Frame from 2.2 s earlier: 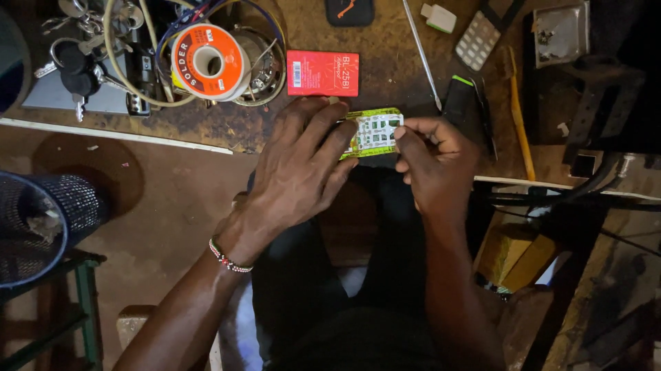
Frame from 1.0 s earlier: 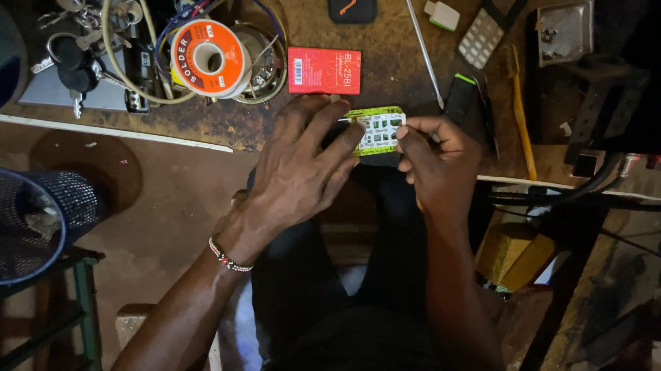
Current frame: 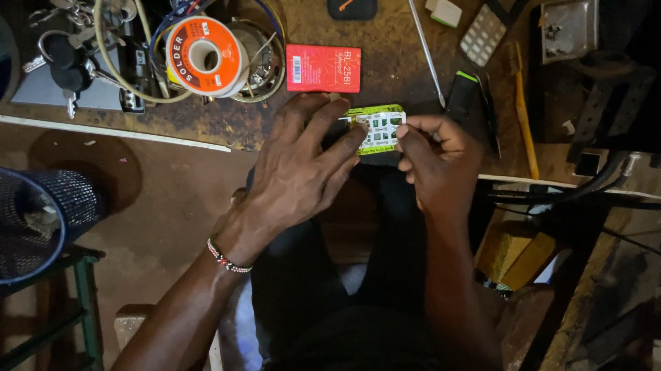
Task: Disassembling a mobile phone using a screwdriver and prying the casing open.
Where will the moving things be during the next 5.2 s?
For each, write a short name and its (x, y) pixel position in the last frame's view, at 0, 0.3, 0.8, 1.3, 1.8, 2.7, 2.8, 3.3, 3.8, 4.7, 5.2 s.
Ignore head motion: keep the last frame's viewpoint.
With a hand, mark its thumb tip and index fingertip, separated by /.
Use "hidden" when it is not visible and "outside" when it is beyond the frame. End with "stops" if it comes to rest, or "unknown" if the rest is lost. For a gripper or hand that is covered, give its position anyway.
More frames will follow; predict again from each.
right hand: (402, 127)/(402, 124) (407, 124)/(403, 122) (406, 128)/(405, 123) (403, 127)/(404, 125) (402, 126)/(404, 124) (411, 132)/(405, 118) (412, 133)/(405, 119) (404, 136)/(401, 115) (403, 133)/(398, 119) (427, 143)/(408, 137) (428, 145)/(410, 141)

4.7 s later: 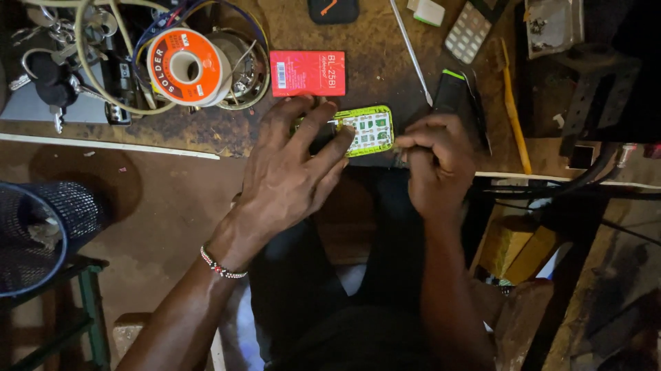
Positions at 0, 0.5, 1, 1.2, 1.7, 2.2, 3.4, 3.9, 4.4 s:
left hand: (344, 156)/(349, 131) (344, 156)/(348, 131) (345, 155)/(349, 130) (345, 157)/(345, 128) (346, 156)/(341, 113) (343, 153)/(357, 128) (346, 155)/(359, 132) stops
right hand: (416, 142)/(397, 138) (417, 145)/(398, 141) (396, 142)/(380, 134) (397, 142)/(376, 135) (395, 142)/(373, 130) (393, 142)/(372, 133) (400, 149)/(375, 142) (385, 141)/(377, 116) (413, 136)/(397, 113)

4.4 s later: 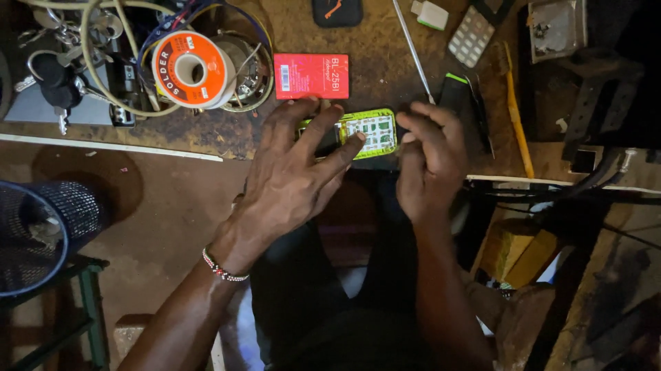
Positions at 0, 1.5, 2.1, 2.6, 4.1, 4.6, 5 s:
lime green opened mobile phone: (348, 135) (377, 141) (351, 202) (352, 195) (354, 202) (349, 193) (353, 196)
left hand: (348, 160)/(360, 136) (347, 185)/(364, 210) (330, 164)/(378, 198) (330, 159)/(383, 190) (353, 189)/(379, 175) (346, 164)/(371, 158) (356, 180)/(380, 167)
right hand: (416, 139)/(400, 116) (374, 185)/(418, 141) (379, 188)/(387, 157) (356, 257)/(361, 246) (371, 223)/(374, 208) (352, 244)/(353, 228) (380, 239)/(383, 219)

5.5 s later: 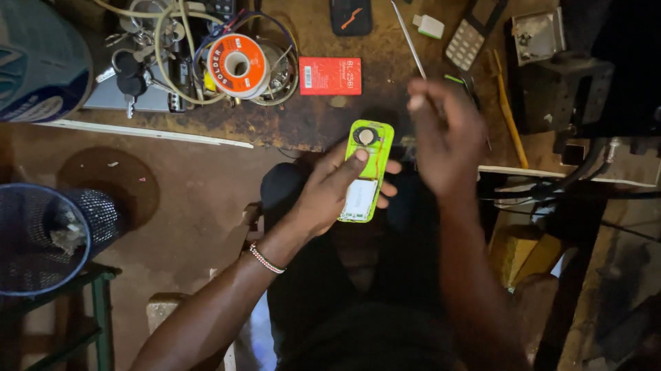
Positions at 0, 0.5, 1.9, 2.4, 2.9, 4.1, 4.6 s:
lime green opened mobile phone: (365, 171) (354, 165) (366, 178) (368, 184) (371, 191) stops
small black speaker cover: hidden hidden (374, 149) (376, 155) (379, 164) stops
left hand: (365, 154)/(385, 146) (336, 134)/(377, 138) (359, 150)/(389, 155) (369, 162)/(395, 152) (373, 171)/(399, 164) (373, 165)/(387, 190) (371, 163)/(389, 189)
right hand: (417, 100)/(411, 89) outside/(421, 3) (394, 148)/(392, 136) (397, 151)/(399, 141) (396, 172)/(398, 149) (397, 176)/(392, 157) (396, 176)/(390, 159)

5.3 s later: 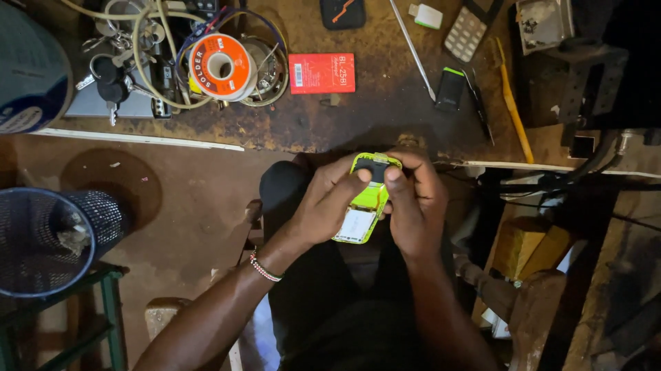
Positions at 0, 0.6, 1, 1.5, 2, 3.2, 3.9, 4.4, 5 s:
lime green opened mobile phone: (366, 198) (366, 198) (366, 195) (365, 197) (362, 195) (361, 195) (360, 198) (356, 206) (357, 210)
small black speaker cover: (374, 170) (375, 168) (378, 164) (379, 165) (377, 163) (375, 161) (367, 167) (363, 175) (364, 181)
left hand: (367, 168)/(388, 181) (368, 170)/(389, 173) (360, 173)/(392, 160) (356, 176)/(392, 165) (360, 172)/(391, 163) (357, 170)/(387, 167) (382, 175)/(391, 168) (382, 188)/(386, 180) (385, 194)/(389, 187)
right hand: (394, 171)/(386, 157) (393, 168)/(390, 151) (399, 172)/(407, 143) (394, 181)/(402, 160) (392, 179)/(396, 160) (396, 175)/(394, 155) (386, 176)/(396, 148) (383, 191)/(394, 167) (383, 198)/(395, 173)

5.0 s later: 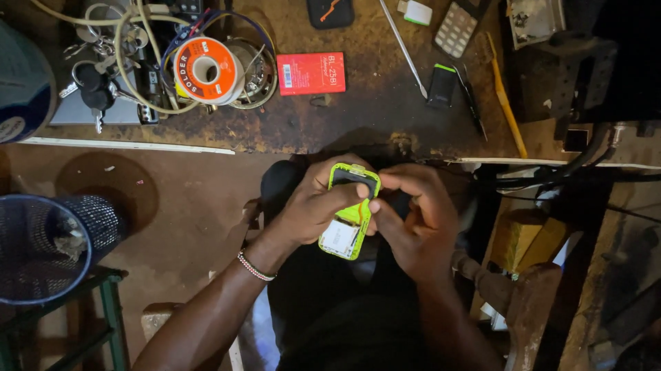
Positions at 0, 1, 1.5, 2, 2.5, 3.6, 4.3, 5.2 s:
lime green opened mobile phone: (348, 210) (347, 204) (345, 196) (341, 189) (333, 190) (337, 185) (327, 186) (327, 183)
small black speaker cover: (354, 181) (363, 173) (355, 162) (343, 154) (336, 154) (341, 151) (326, 151) (321, 151)
black curved-tip tweezers: (470, 101) (470, 101) (483, 103) (379, 178) (381, 184) (375, 175) (369, 173) (364, 176)
left hand: (375, 194)/(380, 187) (346, 163)/(372, 164) (336, 145)/(371, 153) (325, 140)/(356, 136) (335, 141)/(359, 139) (321, 140)/(357, 139) (327, 137)/(349, 138) (331, 137)/(347, 136)
right hand: (373, 198)/(385, 173) (369, 186)/(374, 165) (484, 115)/(486, 97) (387, 187)/(375, 164) (386, 190)/(374, 173) (384, 187)/(374, 164) (375, 180)/(363, 163) (372, 192)/(360, 163)

